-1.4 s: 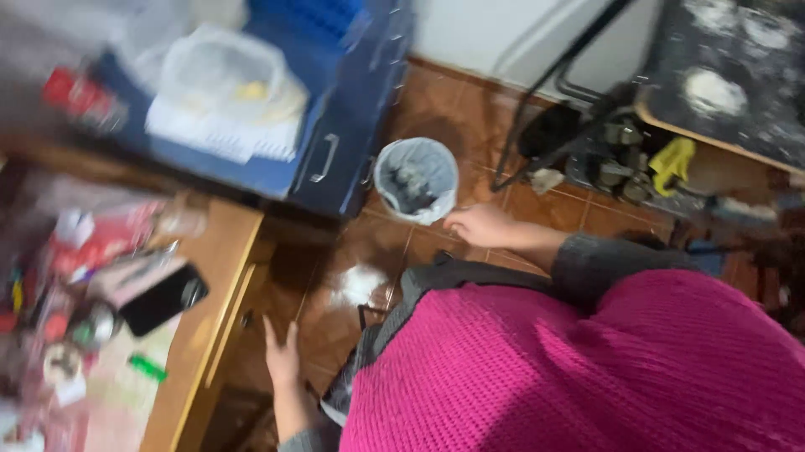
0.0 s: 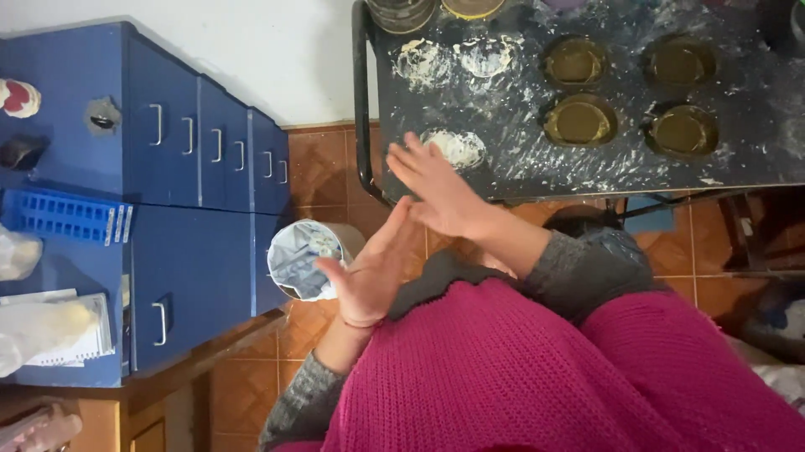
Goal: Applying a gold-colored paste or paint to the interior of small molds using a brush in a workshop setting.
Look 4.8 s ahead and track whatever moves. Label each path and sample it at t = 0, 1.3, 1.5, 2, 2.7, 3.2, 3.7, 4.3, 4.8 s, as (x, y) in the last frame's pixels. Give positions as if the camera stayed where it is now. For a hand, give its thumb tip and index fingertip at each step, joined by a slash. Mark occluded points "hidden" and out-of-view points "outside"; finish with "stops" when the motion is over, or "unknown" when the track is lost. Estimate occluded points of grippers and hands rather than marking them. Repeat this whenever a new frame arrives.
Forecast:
small whitish scrap of dried paste: (411, 46) (411, 46) (411, 46) (419, 31) hidden hidden hidden hidden (279, 242)
left hand: (311, 260)/(401, 203) (315, 328)/(306, 314) (316, 322)/(308, 308) (319, 322)/(311, 309) (322, 341)/(315, 330) (330, 354)/(322, 342) (330, 358)/(321, 348) (323, 365)/(315, 355) (315, 395)/(303, 383)
right hand: (406, 215)/(395, 154) (431, 32)/(432, 24) (435, 31)/(437, 25) (432, 30)/(437, 27) (450, 22)/(456, 14) (458, 23)/(464, 15) (463, 15)/(472, 9) (419, 44)/(426, 38) (302, 211)/(304, 207)

